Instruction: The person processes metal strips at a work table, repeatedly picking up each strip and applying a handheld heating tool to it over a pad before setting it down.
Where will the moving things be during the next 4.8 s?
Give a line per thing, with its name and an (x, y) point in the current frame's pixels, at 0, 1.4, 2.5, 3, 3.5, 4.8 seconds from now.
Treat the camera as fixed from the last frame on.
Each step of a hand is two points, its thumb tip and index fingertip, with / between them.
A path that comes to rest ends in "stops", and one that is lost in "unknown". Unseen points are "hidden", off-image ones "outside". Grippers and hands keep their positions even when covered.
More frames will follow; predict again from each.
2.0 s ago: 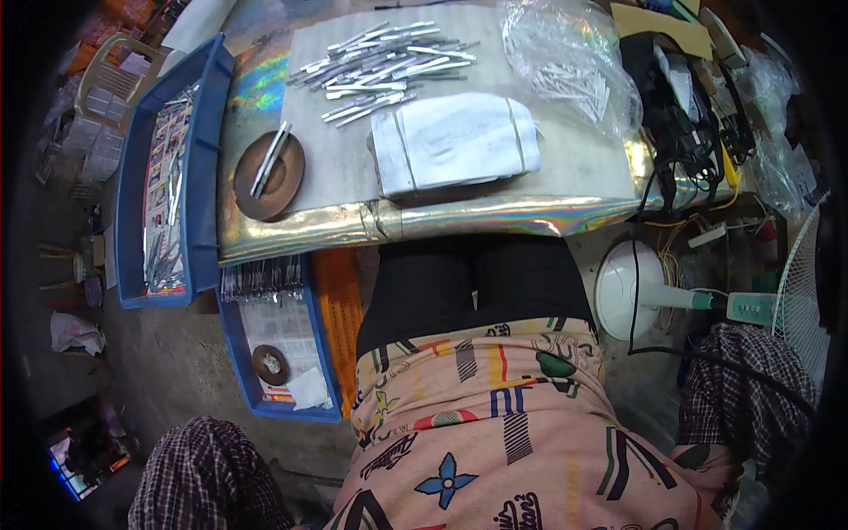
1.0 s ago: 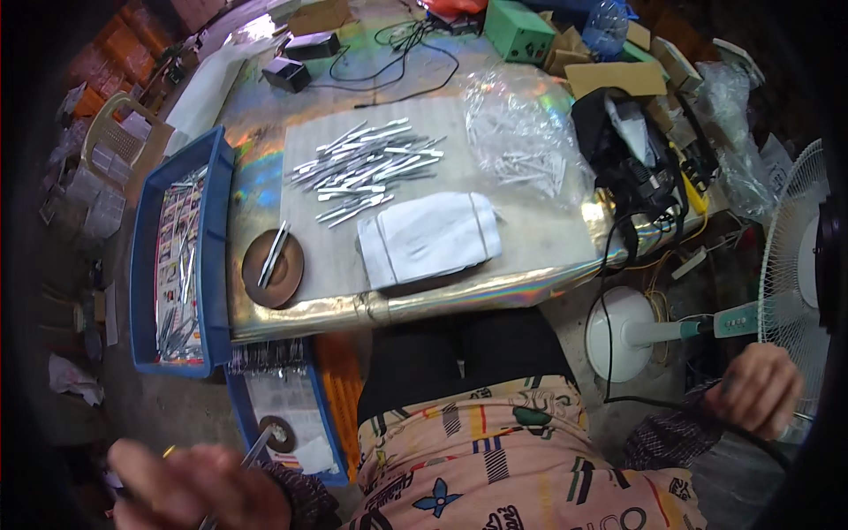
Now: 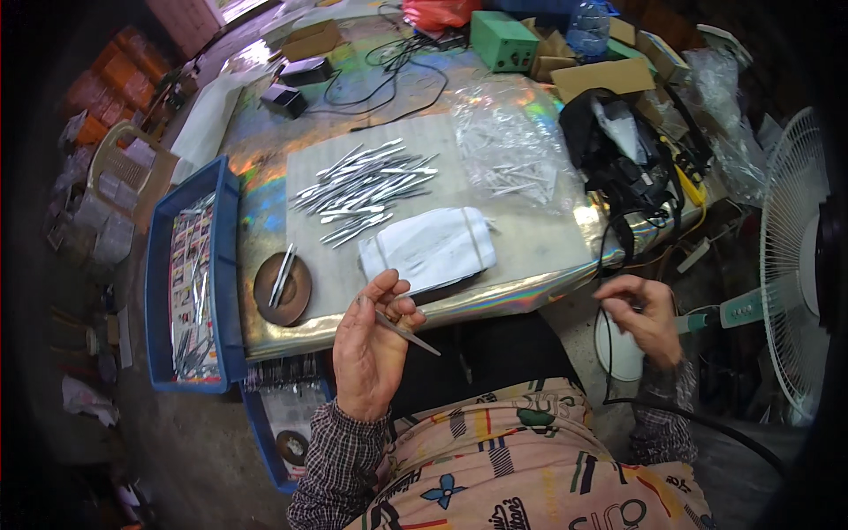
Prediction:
screwdriver with black and red handle: (636, 303) (499, 258) (486, 192) (482, 203) (415, 263) (398, 266)
silver metal strip: (403, 331) (457, 320) (408, 261) (423, 249) (413, 254) (405, 262)
left hand: (361, 298)/(389, 273) (445, 332)/(443, 318) (385, 278)/(383, 269) (399, 266)/(394, 257) stops
right hand: (607, 302)/(599, 298) (494, 302)/(495, 310) (518, 192)/(519, 191) (502, 215)/(500, 206) (455, 254)/(440, 239) (437, 259)/(429, 248)

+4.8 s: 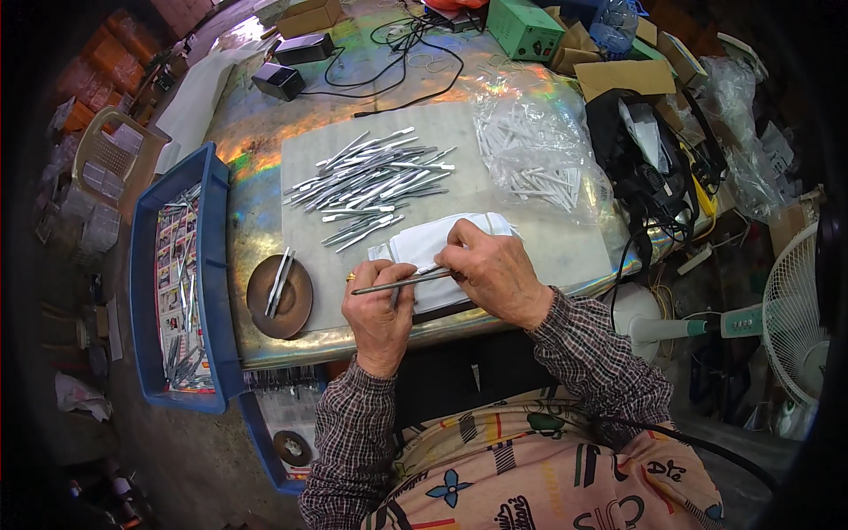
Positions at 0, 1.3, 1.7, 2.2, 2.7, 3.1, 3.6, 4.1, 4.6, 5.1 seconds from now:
screwdriver with black and red handle: (411, 280) (517, 200) (499, 218) (602, 214) (506, 223) (434, 253) (441, 240) (519, 229) stops
silver metal strip: (419, 276) (431, 270) (436, 269) (438, 265) (436, 268) (398, 270) (353, 273) (313, 276) (283, 277) (283, 283)
left hand: (409, 282)/(409, 269) (411, 283)/(411, 274) (412, 281)/(411, 274) (412, 281)/(410, 273) (414, 281)/(413, 274) (417, 279)/(413, 271) (417, 277)/(413, 269) (302, 304)/(296, 300) (280, 299)/(274, 292) (360, 240)/(358, 233)
right hand: (454, 271)/(446, 260) (462, 235)/(478, 221) (468, 234)/(483, 224) (497, 220)/(514, 204) (462, 252)/(477, 232) (413, 269)/(431, 249) (414, 266)/(429, 247) (475, 247)/(488, 243) (470, 250)/(483, 242) (466, 254)/(481, 242)

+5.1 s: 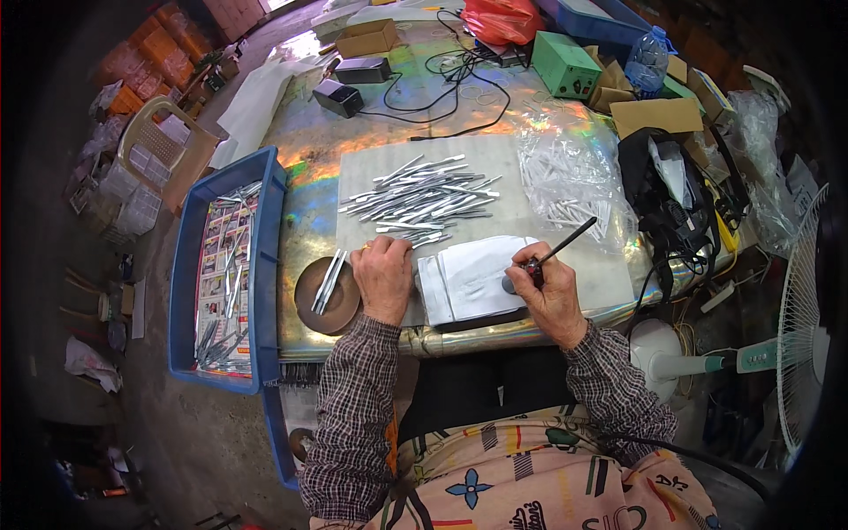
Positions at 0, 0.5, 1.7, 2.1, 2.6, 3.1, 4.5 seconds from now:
screwdriver with black and red handle: (547, 256) (543, 257) (547, 211) (563, 237) (526, 274) (477, 290) hidden
silver metal strip: (424, 241) (434, 244) (479, 268) (485, 278) (489, 286) (480, 285) (475, 286)
left hand: (408, 253)/(407, 246) (425, 248)/(422, 243) (462, 272)/(458, 261) (457, 291)/(458, 278) (452, 296)/(460, 281) (455, 296)/(454, 287) (454, 298)/(454, 289)
right hand: (505, 272)/(519, 263) (503, 275)/(517, 262) (576, 225)/(577, 225) (571, 263)/(563, 236) (535, 291)/(530, 278) (512, 295)/(505, 284) (502, 274)/(507, 258)

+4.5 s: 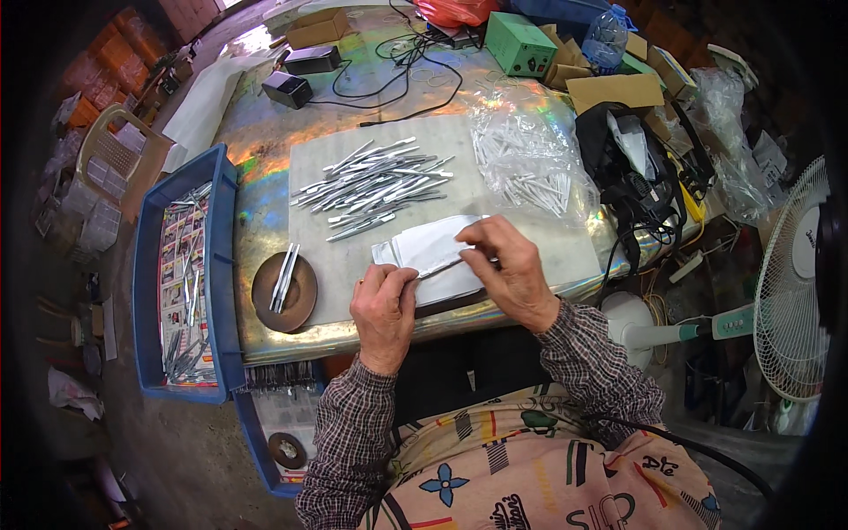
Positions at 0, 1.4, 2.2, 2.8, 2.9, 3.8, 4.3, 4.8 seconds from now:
screwdriver with black and red handle: hidden (502, 224) (518, 230) (540, 220) (550, 227) (516, 206) (524, 218) (516, 234)
silver metal strip: (432, 270) (439, 271) (427, 276) (433, 273) (434, 273) (444, 268) (437, 274) (301, 283)
left hand: (413, 285)/(412, 275) (411, 285)/(412, 276) (412, 282)/(408, 277) (413, 284)/(410, 276) (414, 284)/(411, 277) (414, 284)/(411, 278) (406, 290)/(404, 282) (288, 310)/(285, 306)
right hand: (459, 256)/(463, 239) (467, 242)/(480, 227) (420, 254)/(439, 232) (456, 241)/(468, 220) (458, 241)/(471, 217) (468, 229)/(483, 222) (482, 240)/(495, 231) (478, 252)/(492, 240)

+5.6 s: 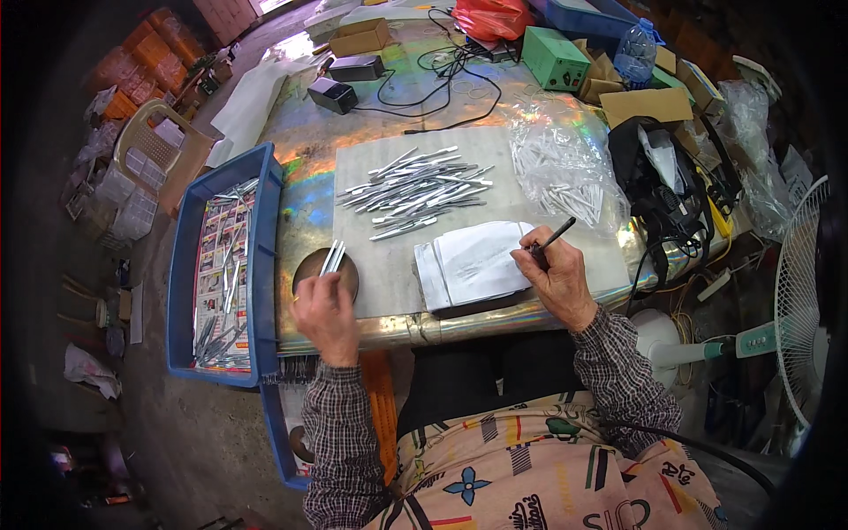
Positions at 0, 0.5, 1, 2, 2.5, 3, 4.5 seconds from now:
screwdriver with black and red handle: (547, 242) (546, 245) (542, 247) (586, 195) (548, 179) (550, 183) (444, 258)
silver metal strip: (404, 229) (413, 225) (421, 223) (422, 229) (429, 224) (464, 231) (466, 268)
left hand: (338, 284)/(331, 277) (397, 237)/(396, 229) (412, 233)/(408, 226) (409, 238)/(407, 228) (397, 232)/(395, 224) (435, 258)/(437, 244) (444, 279)/(446, 271)
right hand: (512, 257)/(527, 246) (511, 258)/(525, 247) (509, 260)/(523, 246) (582, 214)/(589, 214) (574, 205)/(574, 204) (578, 205)/(578, 207) (491, 266)/(490, 264)

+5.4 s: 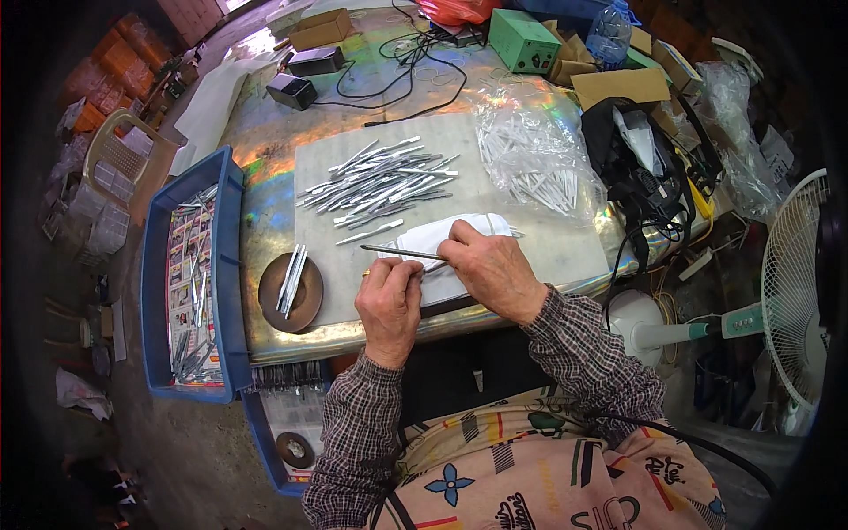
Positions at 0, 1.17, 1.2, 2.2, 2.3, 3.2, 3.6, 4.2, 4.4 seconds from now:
screwdriver with black and red handle: (408, 253) (502, 210) (503, 211) (487, 230) (489, 221) (542, 192) (515, 205) (447, 247) (469, 219)
silver metal strip: (431, 269) (439, 263) (439, 264) (441, 271) (440, 266) (446, 261) (446, 263) (433, 270) (428, 273)
right hand: (456, 260)/(453, 255) (465, 238)/(471, 230) (464, 240)/(472, 231) (457, 242)/(472, 226) (458, 235)/(476, 225) (480, 213)/(500, 204) (474, 227)/(492, 220) (413, 262)/(427, 245) (425, 250)/(437, 235)

